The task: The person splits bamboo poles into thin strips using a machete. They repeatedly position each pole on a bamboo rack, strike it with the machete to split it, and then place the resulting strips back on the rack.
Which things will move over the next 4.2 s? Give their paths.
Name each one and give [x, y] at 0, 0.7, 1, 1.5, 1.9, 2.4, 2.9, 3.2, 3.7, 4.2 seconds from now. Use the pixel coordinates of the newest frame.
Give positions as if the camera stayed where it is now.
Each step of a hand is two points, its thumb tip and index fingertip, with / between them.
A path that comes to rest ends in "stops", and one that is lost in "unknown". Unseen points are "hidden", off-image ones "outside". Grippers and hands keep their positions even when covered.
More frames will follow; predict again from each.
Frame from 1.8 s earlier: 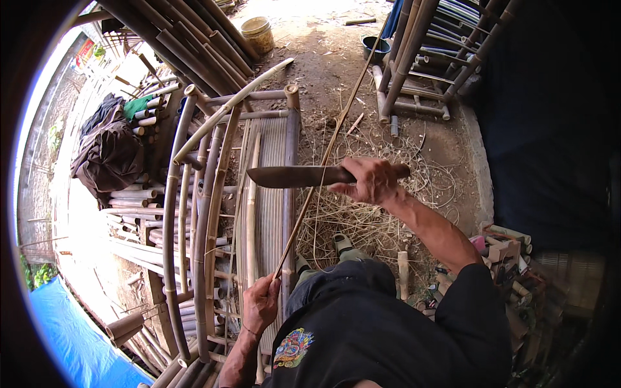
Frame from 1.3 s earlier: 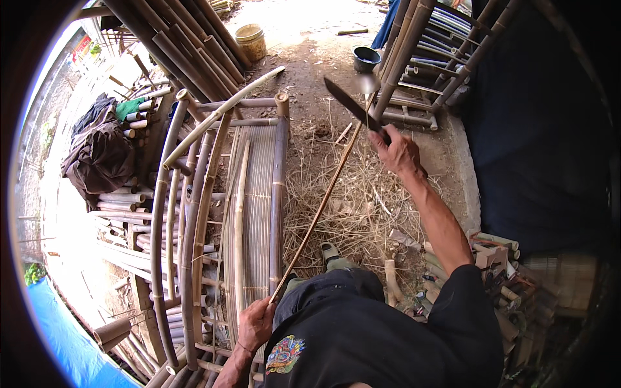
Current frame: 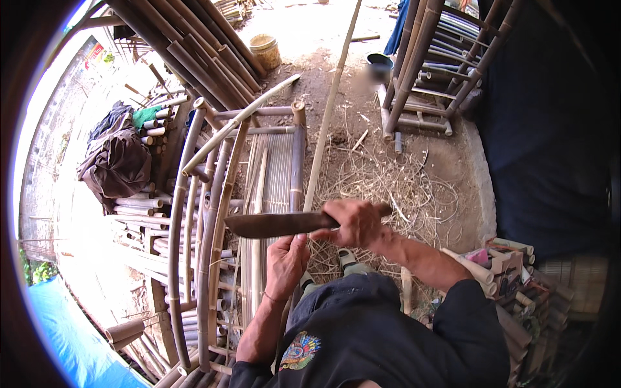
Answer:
machete: [306, 222] [346, 174] [350, 176] [425, 101] [478, 74] [343, 198] [375, 151] [319, 232] [366, 160] [348, 189]
long thin bamboo strip: [307, 209] [321, 217] [329, 216] [347, 221] [358, 219] [320, 210] [335, 221] [315, 219] [329, 223] [334, 224]
left hand: [301, 236]/[307, 227] [296, 297]/[301, 285] [300, 301]/[305, 288] [274, 332]/[285, 326] [259, 338]/[267, 340] [316, 235]/[324, 233] [313, 274]/[319, 275] [306, 248]/[317, 264] [305, 285]/[312, 299] [309, 291]/[313, 305]
right hand: [317, 218]/[334, 206] [361, 187]/[371, 177] [367, 185]/[378, 174] [431, 115]/[441, 118] [485, 86]/[490, 98] [346, 207]/[366, 197] [374, 165]/[390, 166] [326, 239]/[347, 222] [366, 179]/[382, 178] [354, 209]/[366, 197]

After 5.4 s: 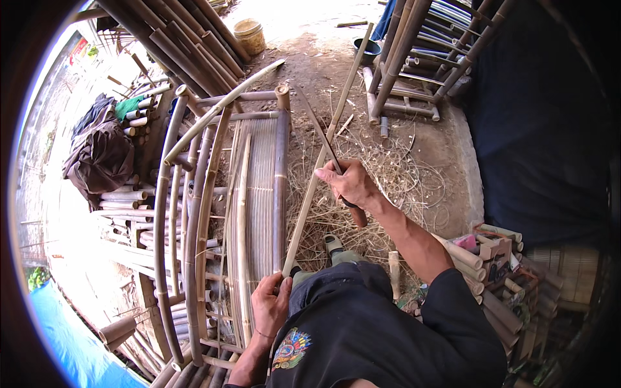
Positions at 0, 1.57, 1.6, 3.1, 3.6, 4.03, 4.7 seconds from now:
machete: [331, 155] [349, 151] [358, 144] [418, 120] [417, 125] [423, 121] [421, 117]
long thin bamboo strip: [302, 218] [308, 235] [310, 239] [343, 225] [350, 241] [356, 213] [335, 205]
left hand: [289, 281]/[283, 276] [306, 256]/[309, 249] [307, 263]/[309, 257] [307, 283]/[306, 279] [317, 262]/[310, 266] [353, 233]/[345, 224] [309, 257]/[313, 266]
right hand: [322, 170]/[328, 178] [353, 163]/[370, 164] [360, 155]/[376, 159] [402, 123]/[398, 128] [403, 126]/[398, 135] [407, 121]/[402, 130] [403, 124]/[396, 125]

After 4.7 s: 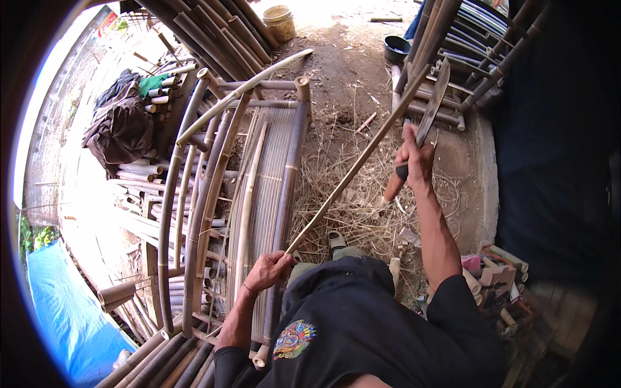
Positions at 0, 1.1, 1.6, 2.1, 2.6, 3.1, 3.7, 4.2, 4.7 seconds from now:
machete: [425, 126] [306, 182] [275, 169] [286, 152] [226, 168] [231, 230] [282, 113] [325, 73] [229, 245]
long thin bamboo strip: [325, 208] [132, 157] [203, 251] [230, 234] [215, 240] [221, 218] [260, 199] [277, 191] [219, 224]
right hand: [402, 132]/[398, 131] [297, 194]/[279, 192] [255, 169]/[260, 181] [270, 149]/[275, 159] [210, 176]/[230, 174] [230, 235]/[252, 218] [275, 127]/[304, 126] [312, 88]/[339, 97] [227, 256]/[250, 238]

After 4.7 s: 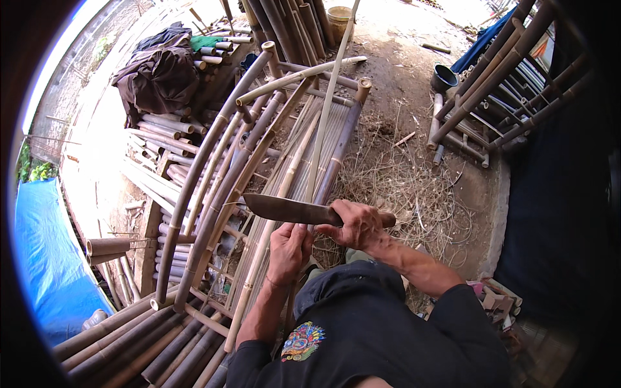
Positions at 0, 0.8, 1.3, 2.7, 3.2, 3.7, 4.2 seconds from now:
machete: [318, 214] [337, 186] [411, 98] [344, 194] [381, 140] [390, 135] [347, 177]
long thin bamboo strip: [311, 189] [326, 191] [346, 187] [330, 216] [345, 206] [352, 208] [336, 218]
left hand: [302, 221]/[312, 216] [291, 290]/[299, 278] [280, 323]/[290, 314] [318, 264]/[322, 253] [304, 297]/[313, 302] [301, 311]/[307, 320] [329, 247]/[338, 246]
right hand: [319, 225]/[340, 212] [346, 195]/[364, 178] [409, 109]/[422, 110] [346, 206]/[364, 197] [383, 159]/[392, 166] [393, 146]/[401, 151] [341, 188]/[346, 197]

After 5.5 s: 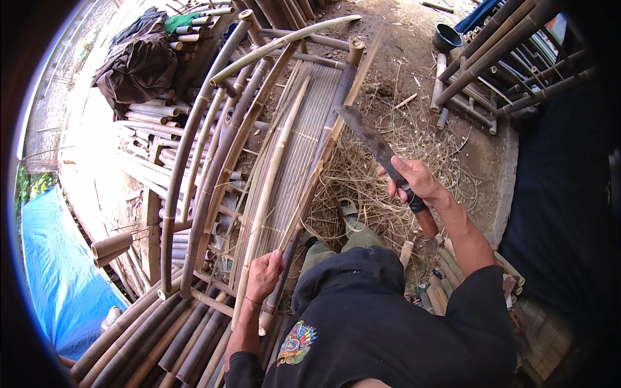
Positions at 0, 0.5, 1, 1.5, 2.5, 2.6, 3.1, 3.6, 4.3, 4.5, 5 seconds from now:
machete: [386, 160] [382, 178] [369, 158] [426, 132] [419, 141] [392, 156] [390, 149] [413, 134] [397, 145] [388, 145] [415, 133]
long thin bamboo strip: [301, 206] [317, 213] [322, 217] [262, 206] [344, 181] [352, 181] [352, 192] [333, 191] [330, 172] [354, 170] [368, 183]
left hand: [279, 251]/[282, 270] [285, 261]/[284, 279] [302, 262]/[304, 264] [258, 238]/[264, 248] [345, 193]/[347, 186] [353, 193]/[352, 185] [350, 203]/[349, 193] [292, 240]/[297, 229] [317, 193]/[322, 190] [352, 176]/[357, 172] [360, 203]/[360, 196]
right hand: [396, 158]/[383, 176] [384, 186]/[384, 198] [350, 169]/[351, 169] [430, 141]/[434, 147] [414, 157]/[420, 157] [392, 172]/[403, 168] [377, 173]/[392, 168] [406, 145]/[419, 155] [401, 160]/[408, 164] [378, 165]/[396, 162] [409, 153]/[419, 152]

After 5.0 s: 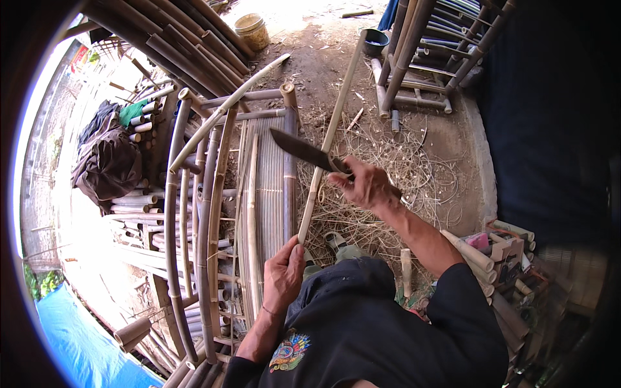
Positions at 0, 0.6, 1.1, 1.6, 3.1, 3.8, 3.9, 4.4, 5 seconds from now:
machete: [333, 165] [412, 89] [384, 108] [323, 208] [403, 118] [246, 190] [230, 188] [225, 166] [223, 165]
long thin bamboo strip: [305, 226] [326, 225] [326, 223] [306, 230] [291, 244] [162, 266] [166, 254] [193, 217] [196, 209]
left hand: [301, 246]/[304, 238] [277, 333]/[280, 324] [278, 293]/[310, 293] [307, 237]/[311, 231] [239, 329]/[252, 328] [84, 367]/[90, 360] [101, 364]/[107, 356] [151, 312]/[151, 300] [160, 316]/[157, 308]
right hand: [328, 187]/[348, 178] [418, 93]/[420, 110] [360, 110]/[359, 121] [324, 219]/[341, 195] [395, 111]/[397, 133] [238, 198]/[249, 202] [221, 193]/[232, 197] [218, 167]/[223, 167] [216, 164]/[220, 167]

